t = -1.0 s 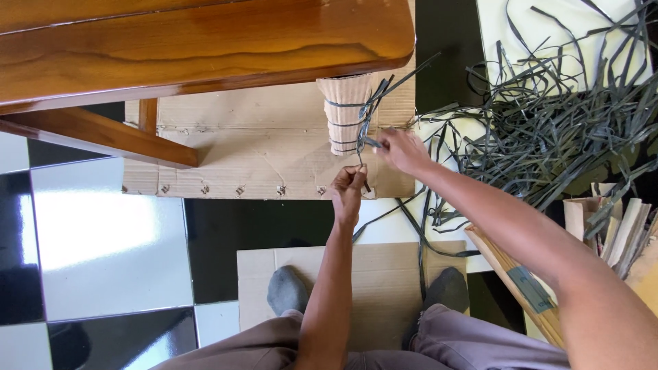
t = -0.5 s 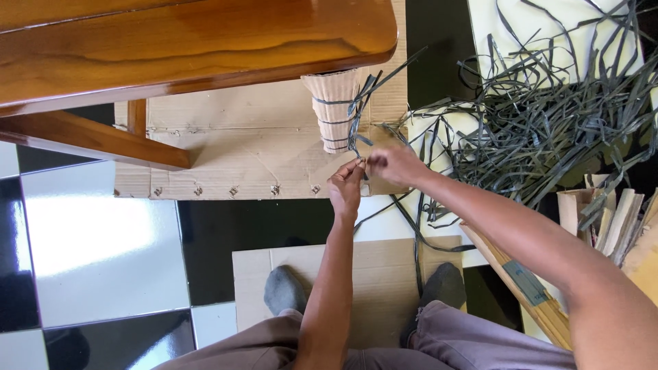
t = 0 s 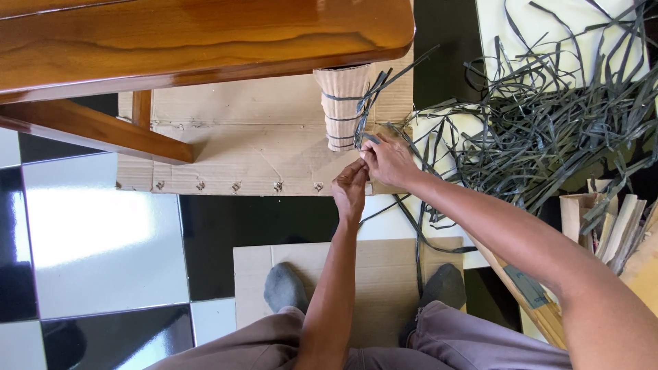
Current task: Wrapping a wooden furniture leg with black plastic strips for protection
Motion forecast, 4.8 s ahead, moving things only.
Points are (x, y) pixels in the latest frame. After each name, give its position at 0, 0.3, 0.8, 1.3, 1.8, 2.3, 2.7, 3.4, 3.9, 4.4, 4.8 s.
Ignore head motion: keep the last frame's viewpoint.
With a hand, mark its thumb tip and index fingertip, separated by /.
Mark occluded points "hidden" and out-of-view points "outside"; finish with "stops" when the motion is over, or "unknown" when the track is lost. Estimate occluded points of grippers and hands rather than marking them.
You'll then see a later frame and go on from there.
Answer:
black plastic tie strip: (361, 145) (361, 145) (356, 145) (357, 145) (357, 145) (355, 146) (355, 145) (356, 143) (358, 141) (345, 147) (345, 147)
left hand: (370, 171)/(369, 162) (365, 165)/(366, 165) (350, 155)/(356, 162) (354, 150)/(352, 152) (356, 153)/(354, 152) (356, 154)/(352, 148) (356, 153)/(355, 150) (352, 151)/(356, 153) (362, 149)/(362, 145) (361, 159)/(362, 160) (357, 162)/(359, 161)
right hand: (366, 156)/(368, 158) (368, 153)/(367, 155) (363, 151)/(367, 155) (365, 151)/(365, 150) (366, 151)/(365, 153) (365, 155)/(364, 153) (364, 155)/(361, 152) (364, 142)/(366, 134) (366, 147)/(364, 142) (386, 126)/(379, 127) (402, 211)/(388, 191)

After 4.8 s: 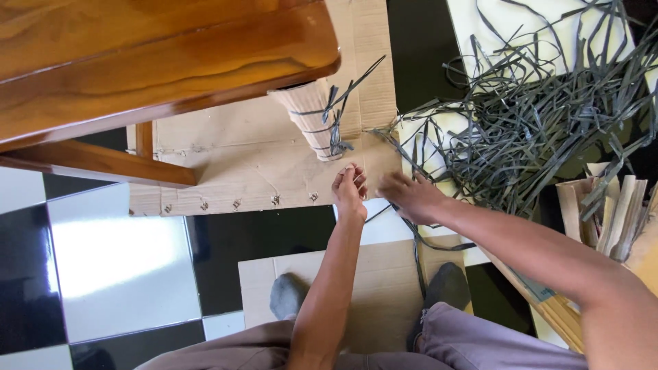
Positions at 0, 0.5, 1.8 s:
tangled pile of black plastic strips: (535, 128) (547, 122) (480, 129)
left hand: (351, 166)/(353, 164) (414, 158)/(413, 157) (183, 159)/(192, 163)
right hand: (399, 210)/(384, 192) (457, 185)/(462, 174) (297, 135)/(339, 82)

